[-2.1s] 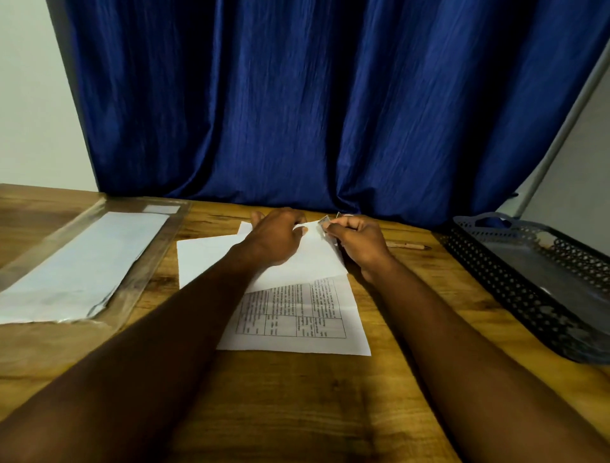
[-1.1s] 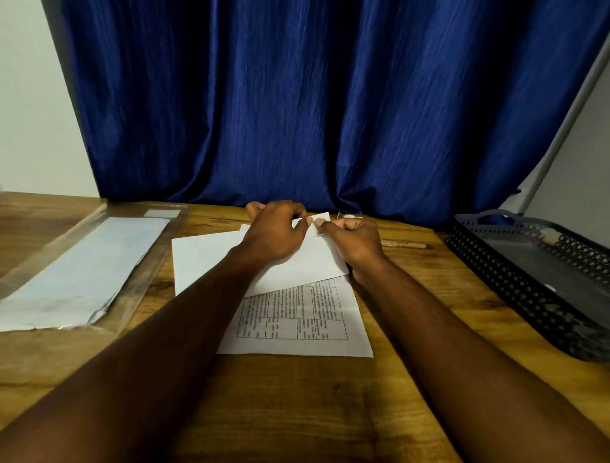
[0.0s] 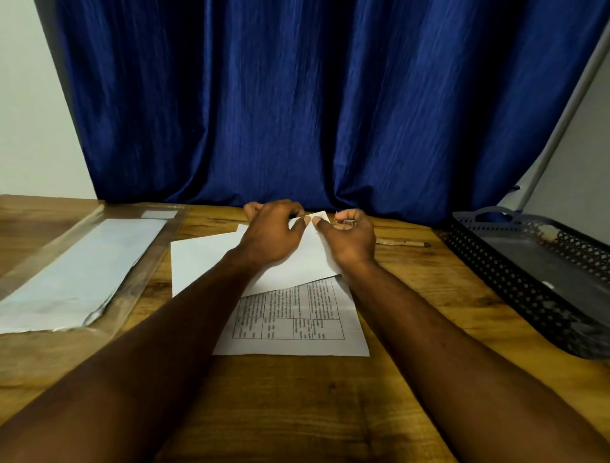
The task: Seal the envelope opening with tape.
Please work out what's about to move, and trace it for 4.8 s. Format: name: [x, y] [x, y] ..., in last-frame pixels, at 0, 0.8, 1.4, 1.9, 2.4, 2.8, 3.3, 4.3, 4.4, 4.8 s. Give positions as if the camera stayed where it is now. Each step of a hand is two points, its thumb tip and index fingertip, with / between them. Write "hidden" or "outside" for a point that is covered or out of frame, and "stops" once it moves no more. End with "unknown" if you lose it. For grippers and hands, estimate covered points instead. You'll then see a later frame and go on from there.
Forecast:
white envelope: [263, 268] [261, 263] [240, 245] [242, 250] [245, 254] [267, 250] [272, 250] [344, 226] [374, 226] [556, 225]
small piece of tape: [317, 222] [319, 217] [318, 221] [317, 224] [317, 232] [331, 226] [346, 241] [380, 275] [402, 277] [577, 277]
left hand: [305, 213]/[302, 221] [308, 205]/[303, 219] [305, 205]/[305, 212] [311, 208]/[309, 216] [306, 212]/[309, 226] [288, 209]/[286, 224] [302, 216]/[301, 220] [311, 190]/[323, 205] [310, 182]/[329, 214] [471, 241]/[447, 255]
right hand: [317, 214]/[335, 216] [327, 206]/[319, 214] [312, 234]/[309, 224] [312, 235]/[310, 231] [319, 221]/[315, 231] [336, 218]/[328, 226] [315, 229]/[324, 240] [351, 209]/[347, 213] [374, 208]/[370, 213] [544, 213]/[544, 223]

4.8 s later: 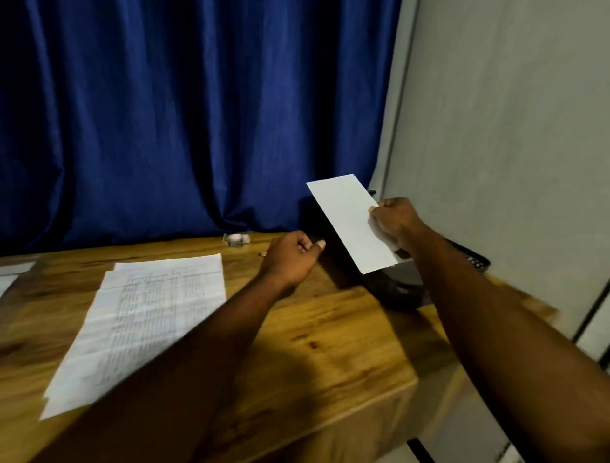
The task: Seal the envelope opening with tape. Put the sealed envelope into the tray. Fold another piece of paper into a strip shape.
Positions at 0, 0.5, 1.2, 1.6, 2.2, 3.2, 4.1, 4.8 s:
white envelope: [355, 221] [390, 257] [370, 257] stops
left hand: [323, 241]/[309, 255] [353, 272]/[342, 280] [315, 251]/[306, 256] [188, 263]/[171, 258] [160, 276]/[141, 253] [150, 275]/[152, 268] [150, 283]/[142, 267] [150, 288]/[142, 275]
right hand: [373, 211]/[374, 218] [399, 261]/[407, 259] [317, 236]/[311, 234] [221, 264]/[222, 262] [190, 273]/[203, 258] [193, 272]/[189, 245] [200, 274]/[210, 258] [181, 284]/[192, 255]

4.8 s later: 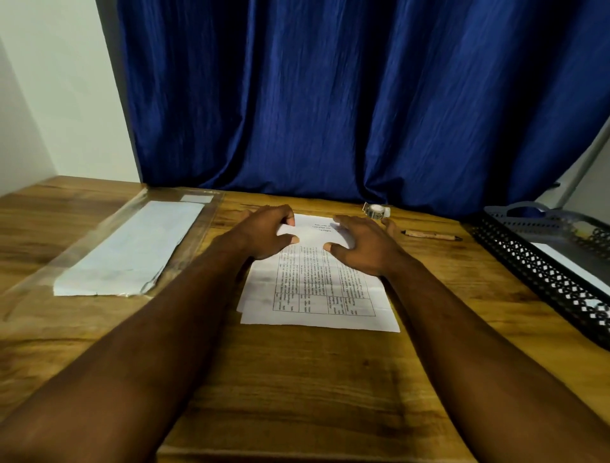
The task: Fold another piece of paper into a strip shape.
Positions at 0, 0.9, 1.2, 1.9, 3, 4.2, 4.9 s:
printed paper sheet with table: [317, 273] [320, 258] [301, 258] [319, 259] [318, 238] [323, 244] [326, 243]
left hand: [297, 240]/[292, 227] [305, 242]/[297, 241] [296, 235]/[298, 237] [297, 232]/[297, 219] [289, 222]/[300, 217] [305, 238]/[302, 227] [311, 244]/[309, 210]
right hand: [325, 243]/[336, 217] [348, 242]/[335, 233] [311, 242]/[302, 224] [349, 239]/[351, 224] [350, 231]/[356, 229] [344, 241]/[348, 226] [341, 243]/[357, 224]

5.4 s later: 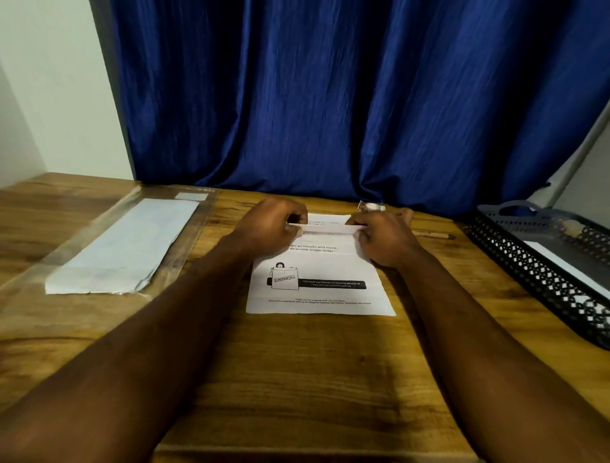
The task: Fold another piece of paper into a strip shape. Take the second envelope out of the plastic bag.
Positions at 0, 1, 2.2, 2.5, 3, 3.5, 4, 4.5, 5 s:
clear plastic bag of envelopes: [128, 246] [128, 246] [128, 246] [120, 256] [116, 262] [127, 254] [123, 254] [123, 250] [119, 255]
left hand: [301, 231]/[303, 229] [287, 229]/[292, 221] [169, 255]/[161, 242] [168, 278]/[167, 243] [150, 254]/[155, 252] [147, 248]/[157, 249] [141, 249]/[154, 252] [139, 255]/[142, 258] [134, 253]/[141, 254]
right hand: [361, 232]/[346, 227] [345, 235]/[351, 222] [218, 257]/[211, 242] [178, 268]/[174, 258] [154, 269]/[163, 254] [168, 281]/[165, 265] [156, 280]/[152, 275] [149, 277]/[145, 273] [152, 263]/[149, 255]

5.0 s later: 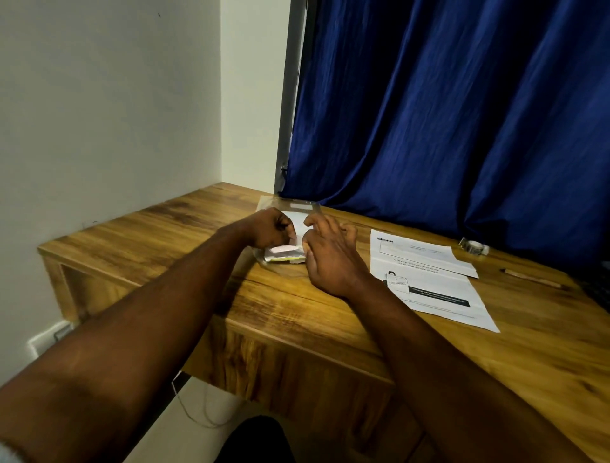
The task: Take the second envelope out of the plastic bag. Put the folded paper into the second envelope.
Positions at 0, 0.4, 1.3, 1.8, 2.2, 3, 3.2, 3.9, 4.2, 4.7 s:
printed paper sheet with table: [425, 260] [425, 260] hidden hidden hidden [447, 261] [441, 264] [462, 236] [458, 246] [471, 269]
white envelope: [288, 235] [293, 235] [370, 204] [397, 220] [396, 244] [370, 249] [366, 250] [361, 251] stops
left hand: [289, 241]/[294, 243] [293, 242]/[297, 240] [318, 160]/[325, 199] [357, 206]/[356, 202] [384, 217]/[369, 213] [403, 228]/[401, 238] [411, 232]/[403, 238] [409, 255]/[403, 247] [403, 250]/[400, 242] [400, 239]/[395, 239]
right hand: [308, 248]/[304, 243] [320, 228]/[316, 221] [475, 179]/[466, 176] [474, 215]/[459, 229] [449, 246]/[447, 245] [431, 261]/[434, 244] [427, 267]/[425, 249] [463, 233]/[471, 231] [458, 241]/[460, 230] [467, 264]/[462, 253]

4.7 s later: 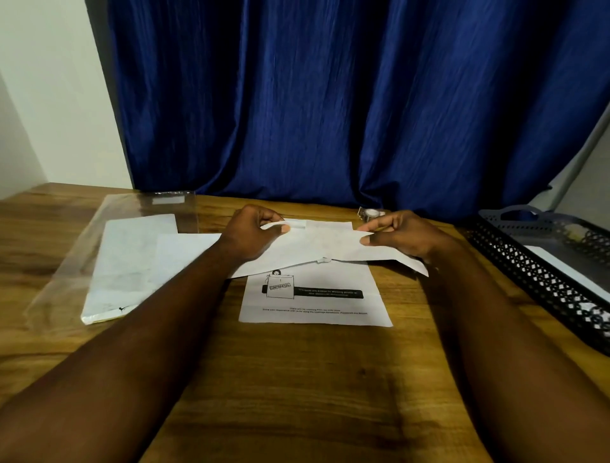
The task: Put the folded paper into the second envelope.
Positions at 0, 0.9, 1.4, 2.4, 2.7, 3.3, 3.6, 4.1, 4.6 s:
printed paper sheet with table: [367, 247] [352, 256] [344, 253] hidden hidden hidden hidden hidden hidden
white envelope: [242, 254] [237, 251] [233, 252] [233, 244] [233, 244] [254, 253] [256, 254] [255, 254] [250, 253]
left hand: [289, 226]/[285, 227] [289, 213]/[289, 225] [282, 211]/[283, 222] [286, 203]/[286, 211] [285, 203]/[286, 213] [314, 243]/[315, 227] [316, 248]/[321, 237] [314, 247]/[318, 235] [309, 249]/[289, 223]
right hand: [362, 243]/[357, 230] [362, 234]/[355, 228] [360, 245]/[356, 243] [323, 231]/[321, 235] [319, 235]/[310, 229] [329, 244]/[331, 227] [335, 235]/[336, 221] [325, 259]/[326, 235] [329, 257]/[327, 252]

